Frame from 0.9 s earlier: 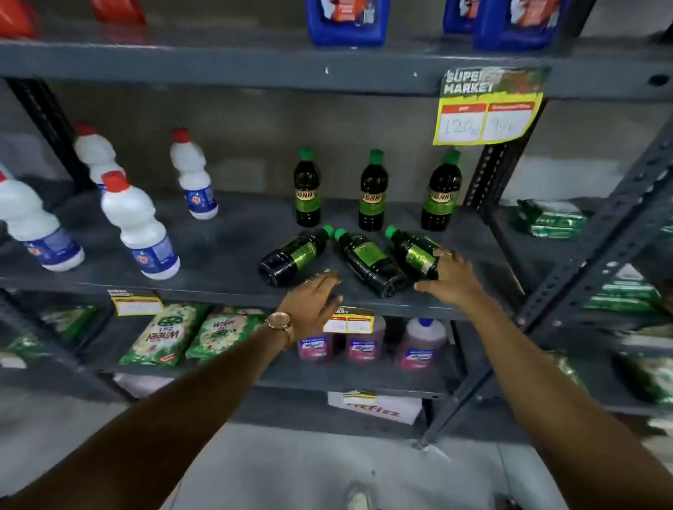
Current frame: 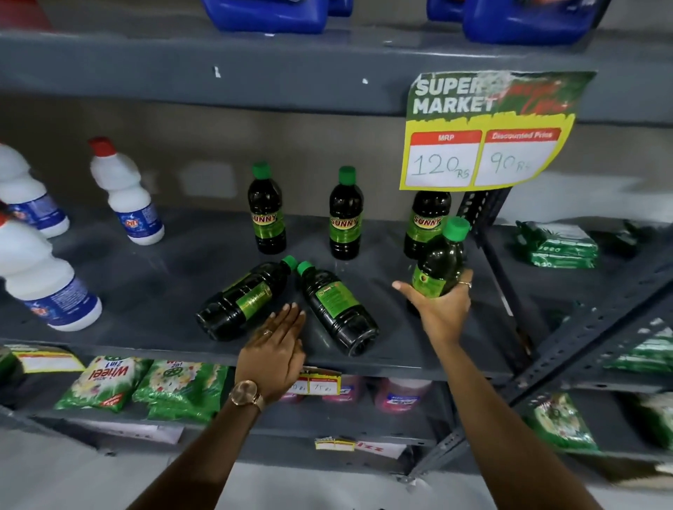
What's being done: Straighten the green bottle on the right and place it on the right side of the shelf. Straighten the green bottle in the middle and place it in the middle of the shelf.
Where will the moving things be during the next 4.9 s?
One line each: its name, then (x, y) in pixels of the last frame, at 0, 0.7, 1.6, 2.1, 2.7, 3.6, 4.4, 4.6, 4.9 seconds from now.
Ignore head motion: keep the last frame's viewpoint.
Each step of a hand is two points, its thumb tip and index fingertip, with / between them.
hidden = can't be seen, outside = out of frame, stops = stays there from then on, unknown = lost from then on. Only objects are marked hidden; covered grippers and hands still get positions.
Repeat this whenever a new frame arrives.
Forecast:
dark bottle with green cap and label: (439, 263) (437, 260) (439, 260) (454, 319) (461, 321) stops
dark bottle with green cap and label: (336, 307) (336, 307) (336, 307) (336, 307) (336, 307) (364, 262) (357, 264) (361, 266) (355, 266)
left hand: (298, 345)/(298, 318) (299, 344)/(300, 318) (299, 343)/(299, 319) (298, 343)/(298, 320) (286, 342)/(290, 299) (208, 295)/(204, 268) stops
right hand: (396, 284)/(443, 269) (408, 289)/(444, 271) (407, 297)/(437, 280) (414, 356)/(461, 335) (378, 416)/(425, 379) (323, 283)/(383, 268) (314, 288)/(369, 274) (325, 296)/(371, 276) (321, 299)/(362, 278)

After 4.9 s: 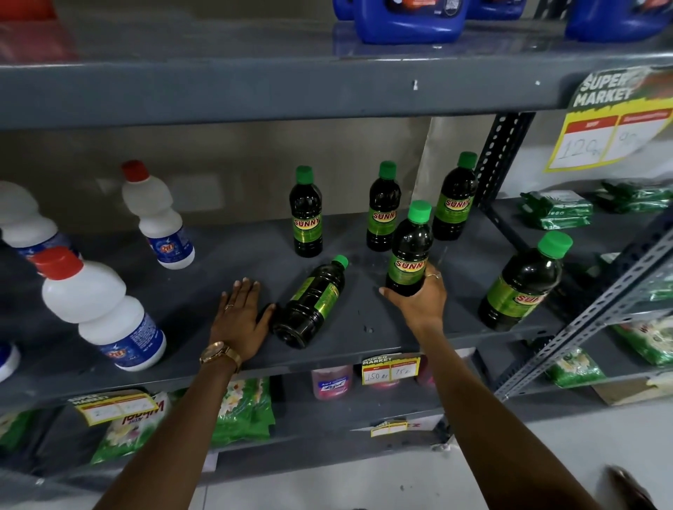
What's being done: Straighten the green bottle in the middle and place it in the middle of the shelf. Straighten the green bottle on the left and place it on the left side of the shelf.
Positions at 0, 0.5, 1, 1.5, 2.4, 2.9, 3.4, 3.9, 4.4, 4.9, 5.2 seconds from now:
dark bottle with green cap and label: (409, 251) (423, 291) stops
dark bottle with green cap and label: (311, 303) (311, 303) (311, 303) (311, 303) (324, 266) (321, 261) (323, 265) (320, 288) (323, 307) (306, 303) (306, 303)
left hand: (269, 304)/(254, 279) (267, 310)/(257, 282) (269, 322)/(262, 292) (269, 320)/(254, 288) (264, 316)/(247, 284) (264, 317)/(248, 286) (266, 317)/(250, 287) (265, 317)/(247, 287) (264, 319)/(250, 288) (248, 315)/(226, 287) (411, 383)/(387, 335)
right hand: (381, 287)/(413, 262) (394, 333)/(422, 306) (406, 342)/(454, 311) (306, 276)/(329, 321) (307, 302)/(331, 268) (294, 296)/(328, 271) (300, 301)/(331, 277) (300, 336)/(327, 306) (310, 362)/(337, 323) (311, 373)/(330, 327) (496, 332)/(537, 313)

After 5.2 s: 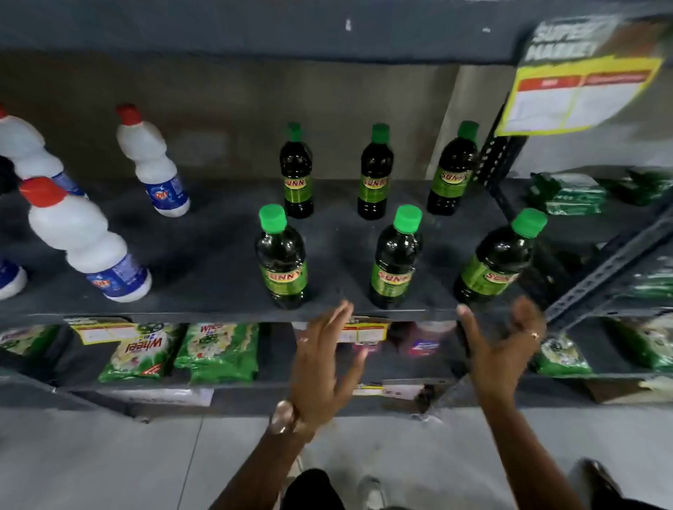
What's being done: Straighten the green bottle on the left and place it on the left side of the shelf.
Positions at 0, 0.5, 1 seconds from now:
dark bottle with green cap and label: (395, 260) (382, 262) (391, 265)
left hand: (367, 347)/(349, 300) (398, 310)/(368, 283) (410, 315)/(376, 289)
right hand: (465, 311)/(511, 297) (466, 306)/(496, 287) (464, 310)/(495, 287)

